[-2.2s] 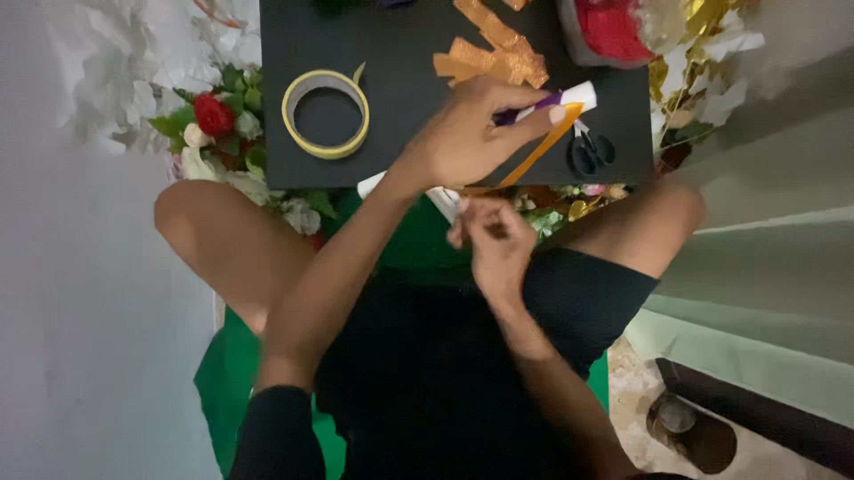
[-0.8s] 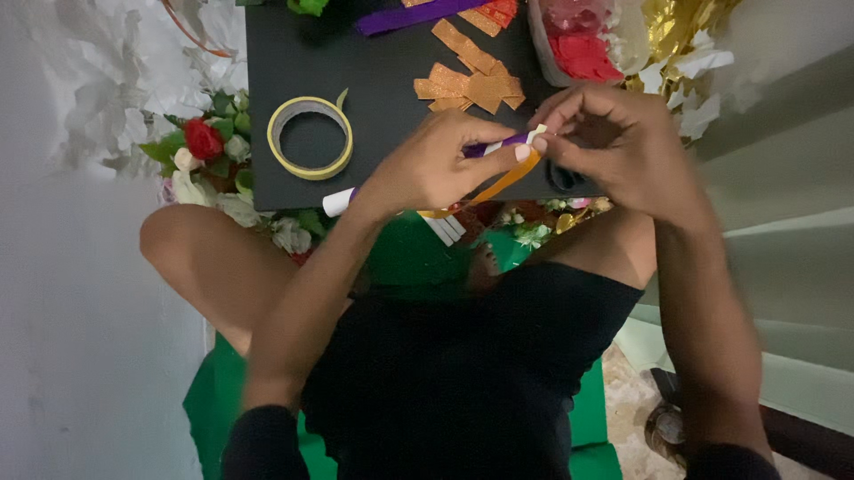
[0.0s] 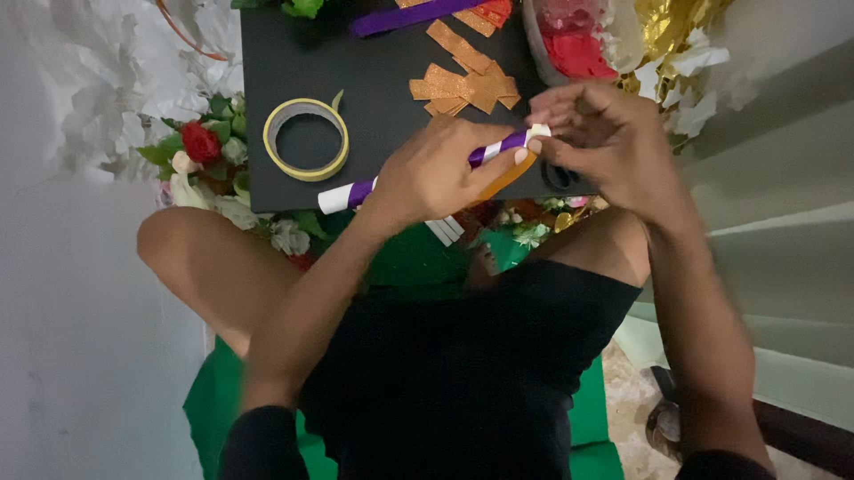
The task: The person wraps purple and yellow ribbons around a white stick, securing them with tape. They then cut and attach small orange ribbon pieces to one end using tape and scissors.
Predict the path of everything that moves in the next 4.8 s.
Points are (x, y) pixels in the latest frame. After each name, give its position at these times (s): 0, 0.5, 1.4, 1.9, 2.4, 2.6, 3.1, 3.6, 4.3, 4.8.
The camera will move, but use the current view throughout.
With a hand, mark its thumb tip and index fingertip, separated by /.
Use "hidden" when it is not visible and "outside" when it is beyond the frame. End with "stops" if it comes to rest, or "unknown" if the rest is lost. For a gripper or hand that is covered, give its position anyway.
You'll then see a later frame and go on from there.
white stick wrapped in purple ribbon: (435, 168) (437, 171) (465, 161) (470, 165) (471, 169) (471, 172) (487, 164) (481, 154) (480, 161) (482, 163)
yellow ribbon: (496, 185) (510, 178) (520, 176) (524, 173) (527, 172) (533, 170) (536, 165) (532, 154) stops
small piece of tape: (538, 132) (537, 142) (527, 81) (530, 83) (532, 86) (535, 87) hidden hidden hidden hidden
left hand: (525, 153)/(503, 171) (515, 150)/(506, 166) (509, 87)/(520, 111) (511, 86)/(518, 112) (510, 88)/(524, 113) (513, 87)/(524, 117) (504, 109)/(515, 161) (502, 84)/(503, 149) (497, 74)/(501, 153) (504, 81)/(504, 157)
right hand: (533, 149)/(532, 108) (534, 119)/(529, 127) (521, 114)/(519, 127) (522, 113)/(522, 120) (518, 116)/(518, 116) (524, 114)/(519, 123) (526, 109)/(524, 114) (523, 110)/(520, 120) stops

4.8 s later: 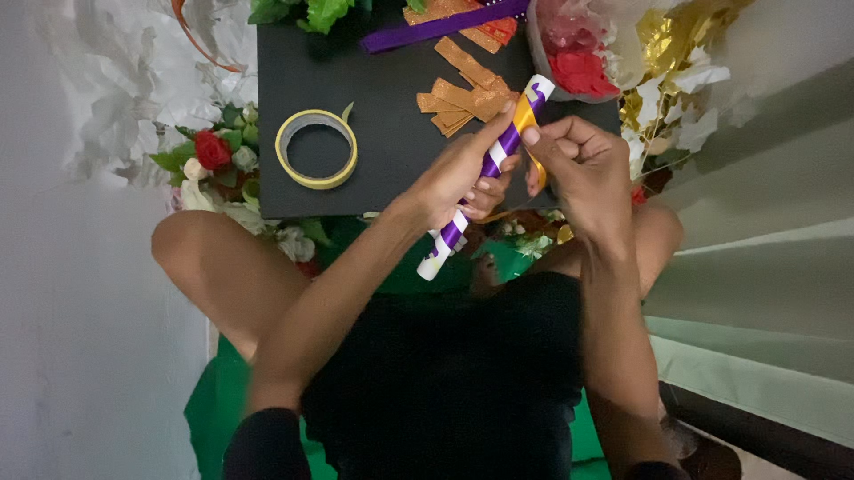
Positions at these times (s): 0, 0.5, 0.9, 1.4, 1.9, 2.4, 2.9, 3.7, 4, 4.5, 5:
white stick wrapped in purple ribbon: (487, 175) (487, 178) (488, 180) (491, 164) (487, 163) (487, 168) (490, 171) (484, 156) (486, 158) (486, 161) (497, 163)

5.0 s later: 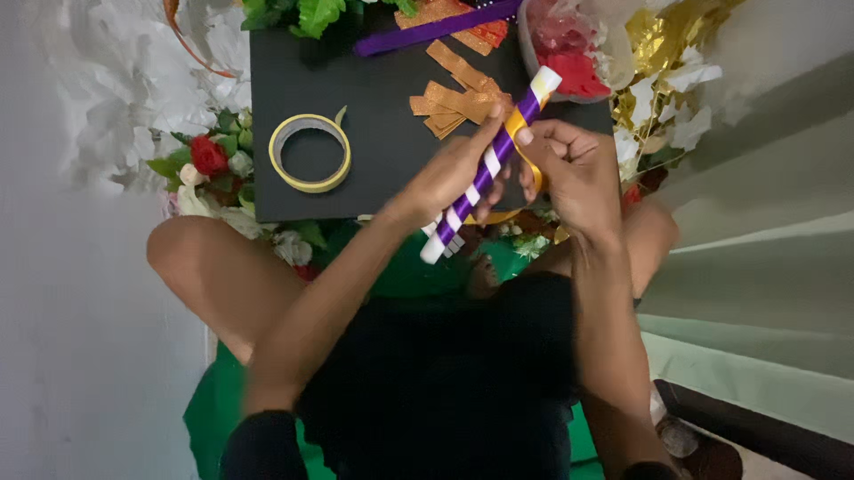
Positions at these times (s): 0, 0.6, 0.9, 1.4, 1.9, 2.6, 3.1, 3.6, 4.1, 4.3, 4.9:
white stick wrapped in purple ribbon: (490, 164) (482, 151) (482, 153) (484, 157) (484, 162) (487, 147) (485, 148) (486, 153) (487, 152) (494, 148) (489, 139)
yellow ribbon: (535, 172) (521, 164) (522, 164) (525, 167) (529, 173) (520, 163) (519, 161) (523, 167) (525, 165) (524, 161) (520, 155)
left hand: (501, 102)/(510, 178) (489, 103)/(489, 165) (490, 98)/(491, 165) (495, 98)/(493, 167) (493, 100)/(490, 170) (490, 105)/(491, 170) (487, 96)/(486, 167) (490, 95)/(485, 170) (496, 104)/(502, 172) (498, 112)/(495, 176) (489, 95)/(486, 166)

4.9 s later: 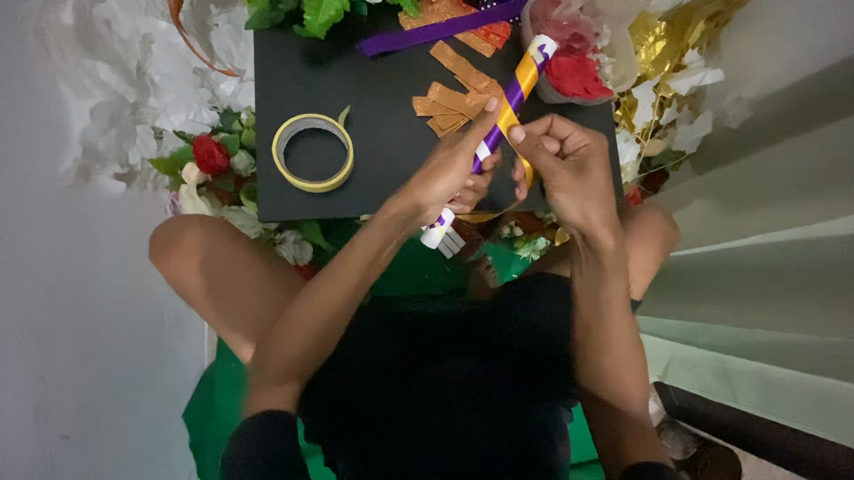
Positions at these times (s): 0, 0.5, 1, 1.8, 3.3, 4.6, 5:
left hand: (491, 96)/(488, 167) (493, 96)/(485, 170) (495, 104)/(495, 178) (493, 100)/(490, 168) (503, 103)/(512, 176) (493, 99)/(488, 172) (498, 102)/(506, 179)

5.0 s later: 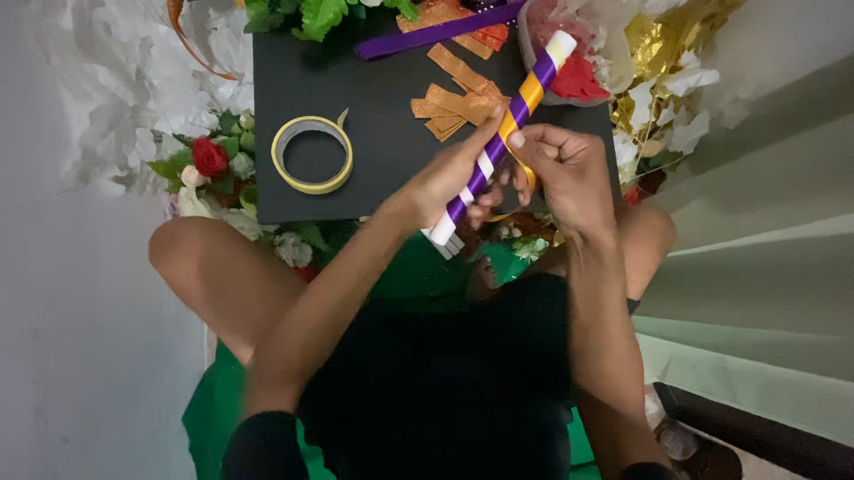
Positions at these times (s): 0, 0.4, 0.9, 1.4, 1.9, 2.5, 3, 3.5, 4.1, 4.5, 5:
white stick wrapped in purple ribbon: (502, 137) (508, 127) (500, 119) (503, 126) (505, 132) (514, 122) (507, 117) (509, 123) (521, 120) (513, 113) (511, 113)
yellow ribbon: (514, 148) (516, 148) (508, 131) (507, 131) (508, 133) (514, 132) (508, 128) (509, 128) (515, 128) (510, 126) (507, 127)
left hand: (497, 103)/(504, 179) (498, 114)/(491, 175) (489, 95)/(486, 165) (490, 94)/(484, 171) (493, 105)/(487, 176) (504, 114)/(498, 175) (490, 99)/(491, 168) (493, 101)/(490, 171) (508, 114)/(511, 181) (496, 109)/(494, 171) (492, 100)/(489, 169)

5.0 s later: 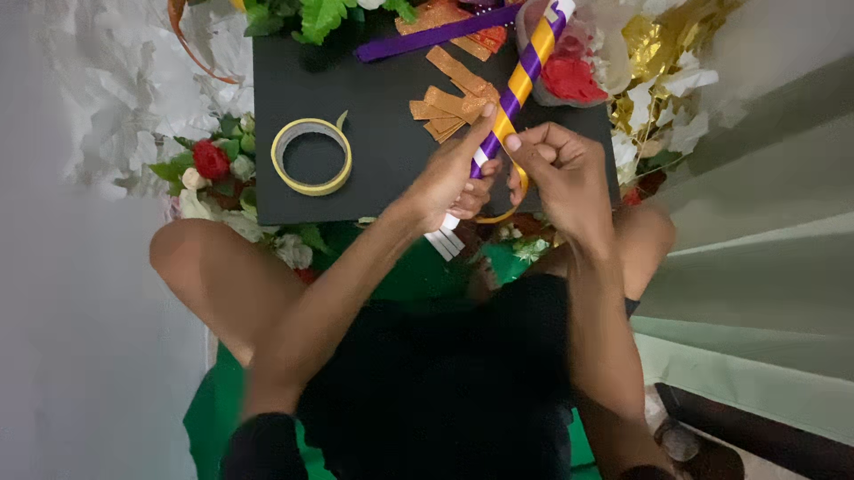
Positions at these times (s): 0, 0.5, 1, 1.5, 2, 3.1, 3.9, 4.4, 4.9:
white stick wrapped in purple ribbon: (507, 115) (511, 118) (524, 116) (513, 106) (515, 108) (523, 105) (520, 106) (531, 107) (518, 100)
left hand: (488, 102)/(486, 171) (490, 107)/(483, 175) (502, 112)/(506, 184) (489, 109)/(491, 174) (492, 102)/(487, 175) (498, 119)/(491, 181) (490, 102)/(485, 174) (504, 113)/(508, 179) (491, 113)/(486, 174)

